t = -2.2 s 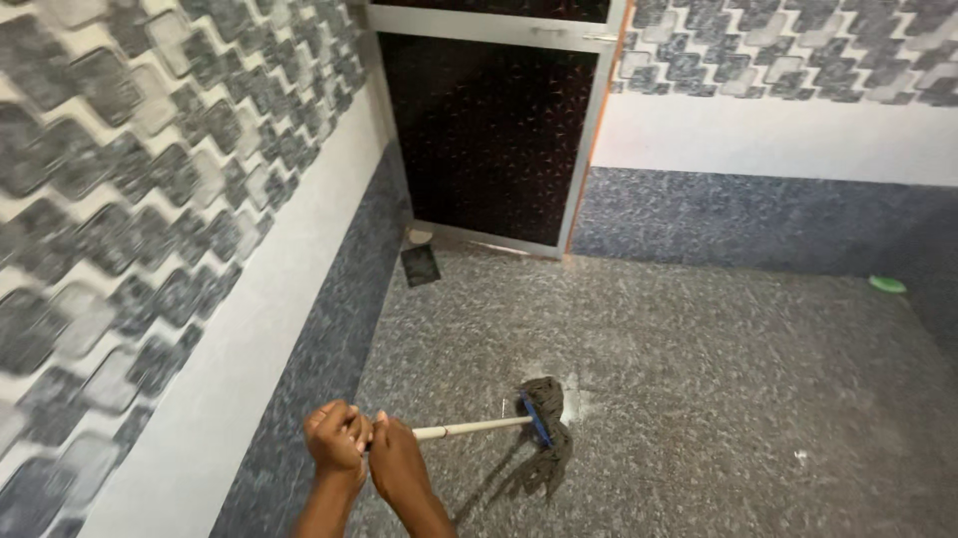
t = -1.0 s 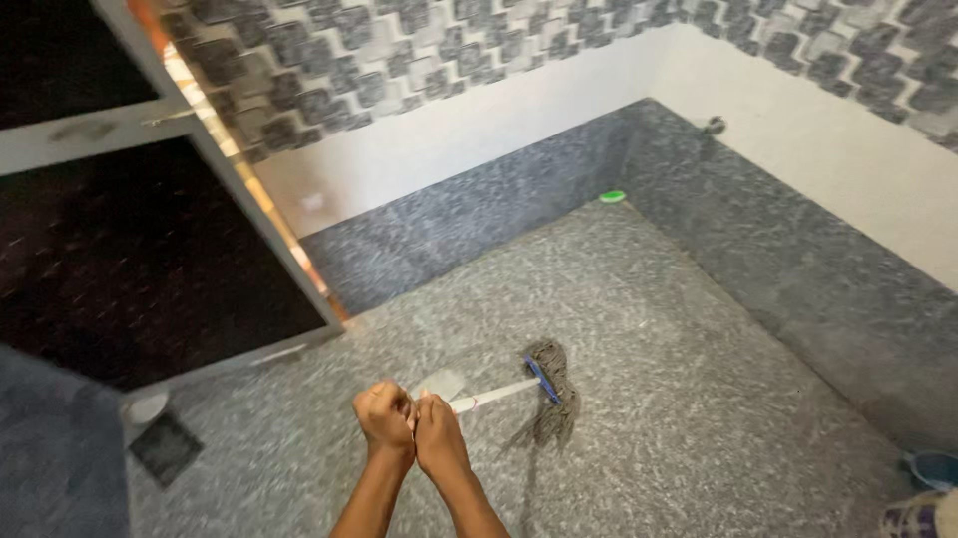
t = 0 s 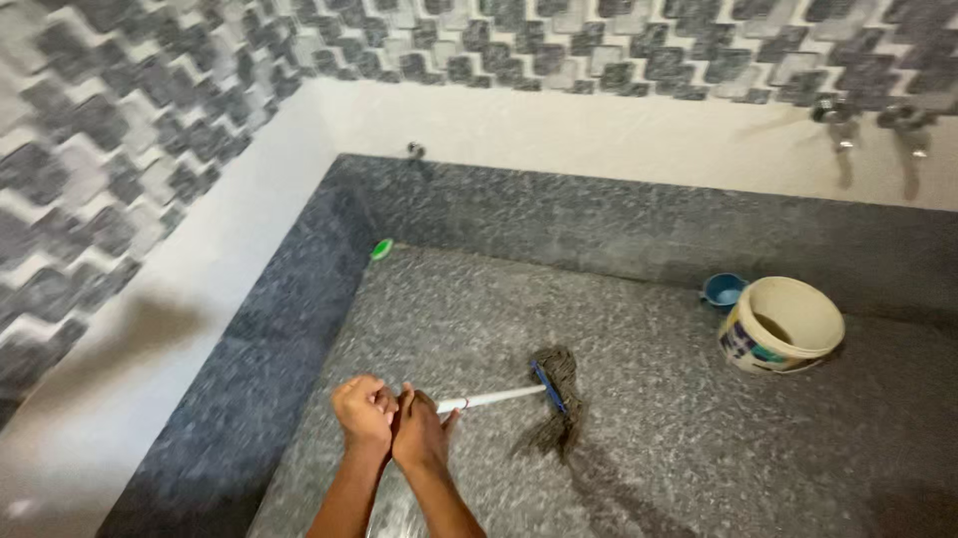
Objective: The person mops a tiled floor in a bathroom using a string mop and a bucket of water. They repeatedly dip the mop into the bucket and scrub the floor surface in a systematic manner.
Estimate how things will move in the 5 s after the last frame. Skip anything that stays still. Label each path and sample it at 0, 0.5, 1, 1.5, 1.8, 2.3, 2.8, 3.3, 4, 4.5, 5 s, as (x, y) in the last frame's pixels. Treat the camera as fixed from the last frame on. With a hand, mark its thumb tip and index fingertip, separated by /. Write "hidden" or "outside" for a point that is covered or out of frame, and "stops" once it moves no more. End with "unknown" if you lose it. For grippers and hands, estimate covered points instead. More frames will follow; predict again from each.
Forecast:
string mop with white handle and blue head: (521, 392) (543, 384) (680, 467) (916, 534) outside outside outside outside hidden hidden hidden
left hand: (373, 381)/(370, 401) (422, 306)/(411, 322) (562, 332)/(548, 343) (805, 385)/(786, 394) outside/(932, 439) outside outside outside unknown
right hand: (406, 396)/(400, 400) (442, 328)/(438, 339) (575, 360)/(564, 371) (811, 416)/(772, 415) outside/(900, 458) outside outside outside unknown

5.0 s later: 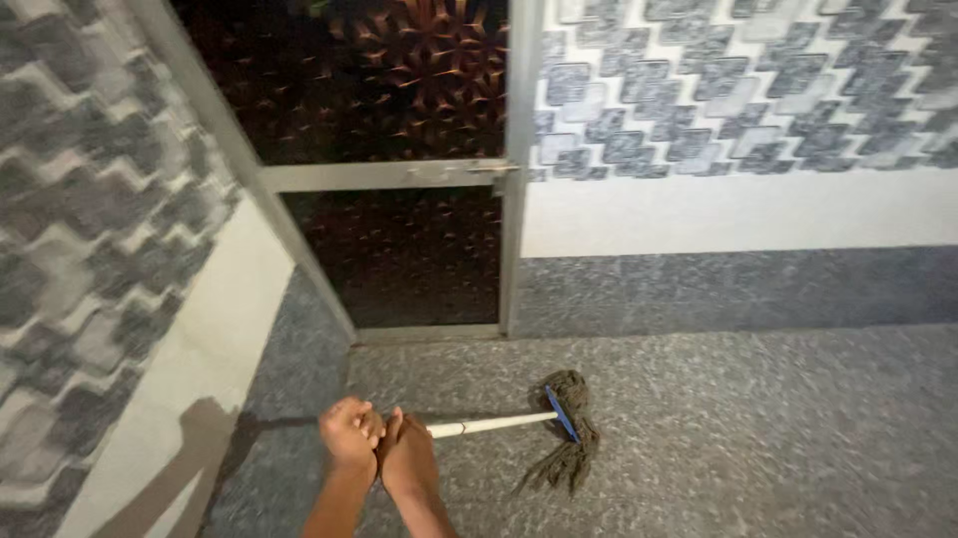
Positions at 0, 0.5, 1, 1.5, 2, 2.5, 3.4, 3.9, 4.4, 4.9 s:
string mop with white handle and blue head: (531, 418) (628, 354) (722, 314) (817, 324) (957, 377) outside outside outside outside hidden
left hand: (362, 404)/(353, 425) (492, 304)/(482, 319) (611, 245)/(597, 254) (713, 246)/(701, 252) (842, 290)/(831, 297) outside outside outside outside outside
right hand: (396, 411)/(388, 435) (522, 316)/(506, 335) (631, 260)/(611, 279) (731, 263)/(704, 279) (863, 310)/(825, 320) outside outside outside outside outside

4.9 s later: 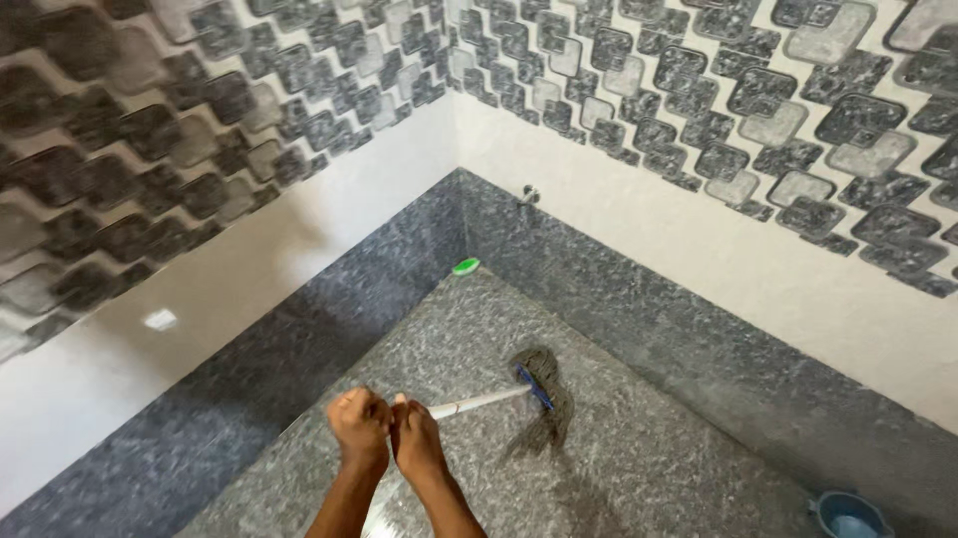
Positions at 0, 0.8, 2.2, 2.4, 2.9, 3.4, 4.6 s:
string mop with white handle and blue head: (509, 393) (503, 289) (576, 476) (567, 536) outside outside outside
left hand: (370, 396)/(374, 419) (412, 232)/(410, 244) (515, 328)/(502, 328) (545, 360)/(528, 358) (649, 473)/(628, 468) outside outside
right hand: (401, 404)/(397, 424) (429, 254)/(421, 273) (521, 343)/(506, 358) (544, 384)/(525, 393) (640, 505)/(621, 504) outside outside

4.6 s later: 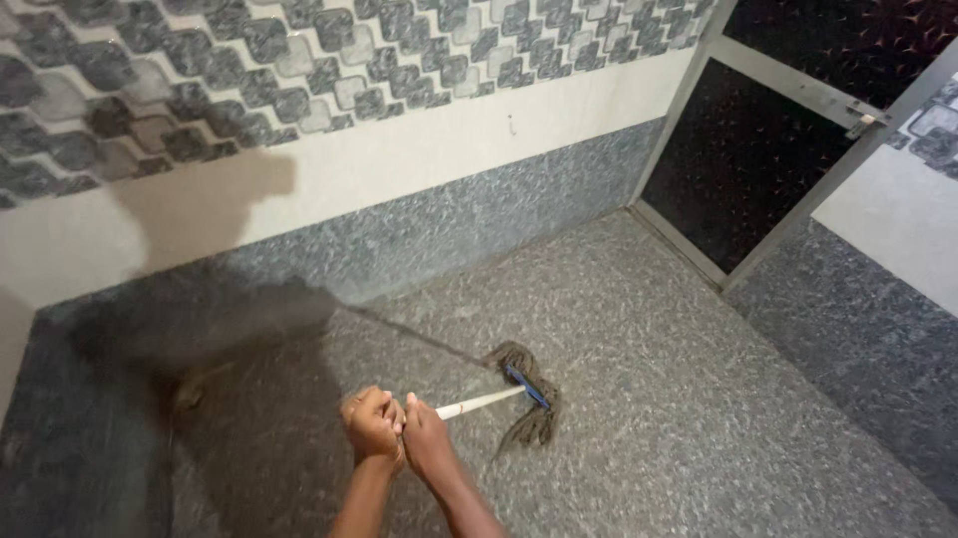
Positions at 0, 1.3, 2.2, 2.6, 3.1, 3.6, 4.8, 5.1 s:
string mop with white handle and blue head: (504, 393) (628, 249) (750, 262) (829, 282) (945, 313) outside outside outside
left hand: (385, 393)/(377, 416) (534, 200)/(525, 209) (654, 191)/(643, 195) (732, 206)/(720, 208) (859, 221)/(841, 221) outside/(944, 249) outside outside
right hand: (412, 398)/(405, 421) (548, 217)/(533, 236) (674, 200)/(654, 214) (757, 213)/(734, 226) (881, 234)/(846, 246) outside/(945, 275) outside outside

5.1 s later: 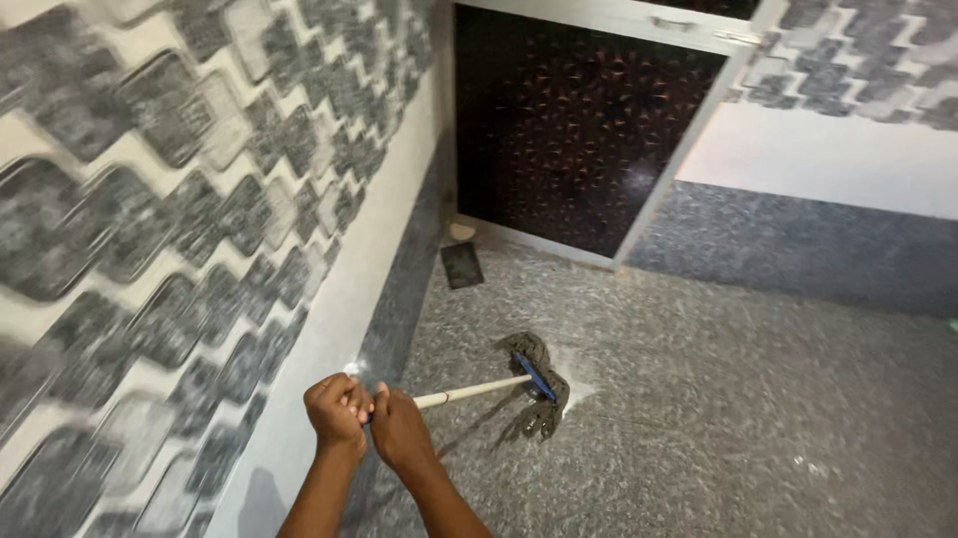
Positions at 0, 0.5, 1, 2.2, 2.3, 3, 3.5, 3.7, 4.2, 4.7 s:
string mop with white handle and blue head: (507, 383) (566, 315) (630, 296) (804, 321) (812, 328) outside outside outside outside outside
left hand: (349, 381)/(340, 407) (449, 286)/(440, 303) (522, 245)/(515, 258) (691, 275)/(688, 290) (695, 282)/(691, 297) (897, 306)/(881, 313) outside outside outside outside
right hand: (382, 388)/(375, 415) (473, 298)/(460, 323) (541, 265)/(527, 281) (708, 295)/(689, 313) (716, 299)/(696, 318) (906, 331)/(869, 338) outside outside outside outside

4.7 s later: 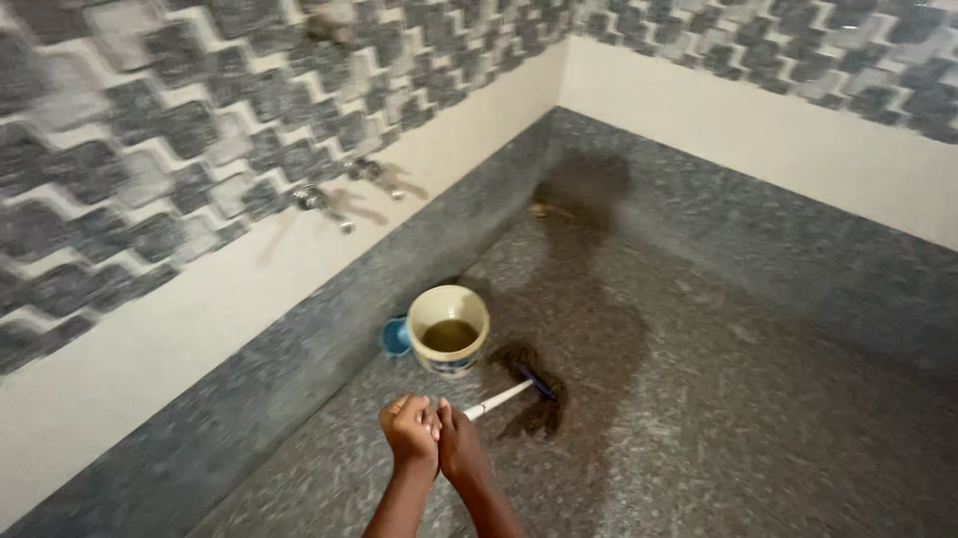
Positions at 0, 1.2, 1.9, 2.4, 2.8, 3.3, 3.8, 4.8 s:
string mop with white handle and blue head: (515, 390) (703, 313) (793, 300) (869, 318) (952, 349) outside outside outside
left hand: (421, 397)/(418, 419) (620, 237)/(607, 245) (746, 205)/(729, 208) (805, 210)/(788, 213) (879, 231)/(862, 231) outside outside outside
right hand: (444, 402)/(438, 424) (634, 253)/(613, 270) (744, 232)/(720, 243) (807, 236)/(781, 245) (878, 259)/(852, 267) outside/(953, 316) outside outside

